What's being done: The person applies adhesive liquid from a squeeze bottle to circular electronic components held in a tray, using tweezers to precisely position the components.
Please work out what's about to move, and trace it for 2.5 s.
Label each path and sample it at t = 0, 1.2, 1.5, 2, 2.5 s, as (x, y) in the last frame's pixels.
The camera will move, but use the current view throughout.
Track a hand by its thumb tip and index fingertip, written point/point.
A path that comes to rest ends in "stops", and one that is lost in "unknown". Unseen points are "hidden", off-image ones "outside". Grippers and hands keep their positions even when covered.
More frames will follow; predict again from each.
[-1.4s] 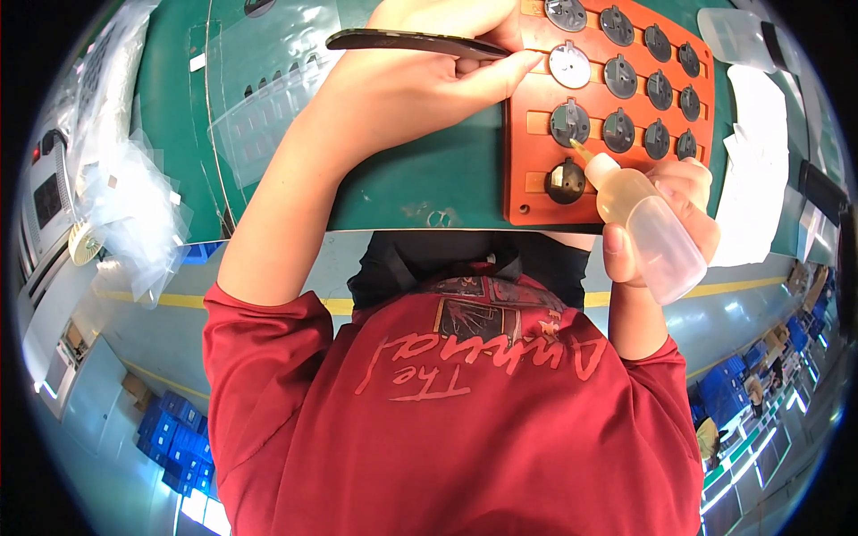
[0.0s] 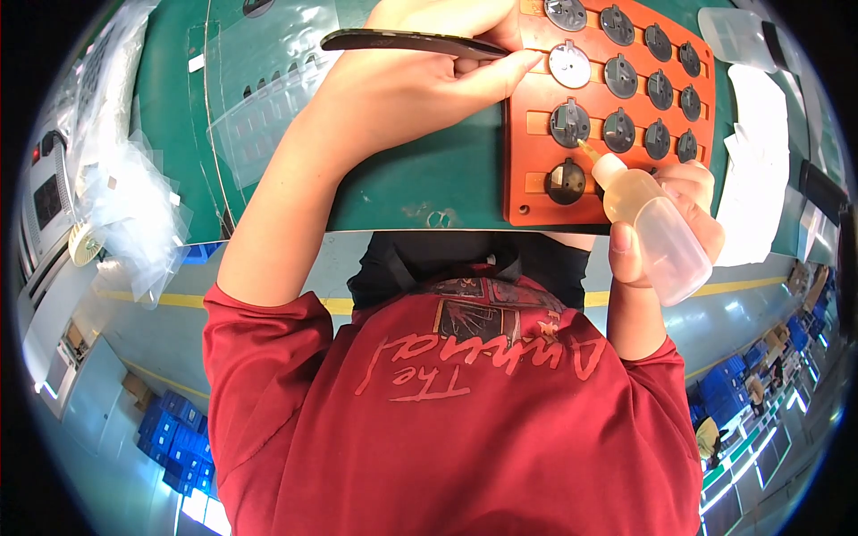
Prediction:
black tweezers: (424, 42) (415, 64) (412, 61) stops
right hand: (597, 218)/(649, 197) (592, 216)/(647, 194) (593, 216)/(656, 191) (592, 213)/(654, 187) (576, 205)/(661, 174)

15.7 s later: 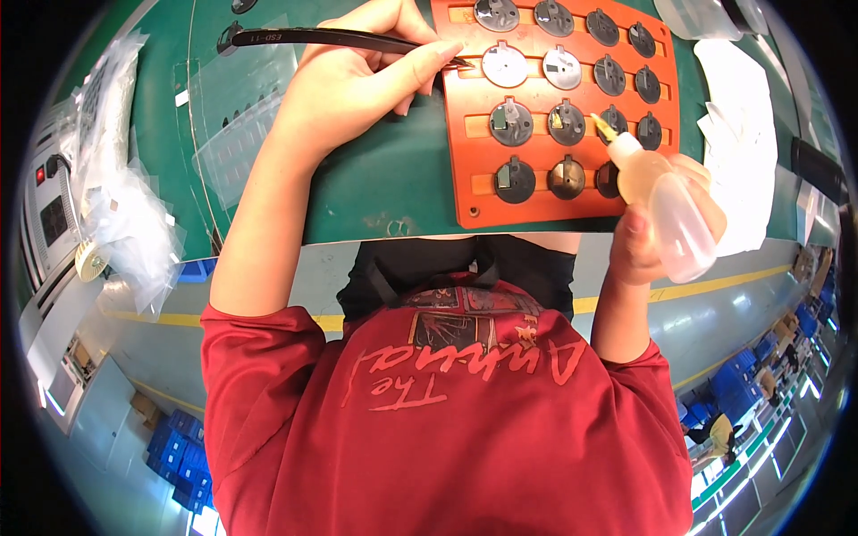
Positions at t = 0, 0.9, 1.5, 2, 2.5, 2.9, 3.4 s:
translucent squeeze bottle of amber adhesive: (664, 208) (668, 132) (664, 130) (661, 128) (661, 132) (665, 134) (669, 133)
right hand: (614, 203)/(685, 168) (636, 155)/(668, 95) unknown

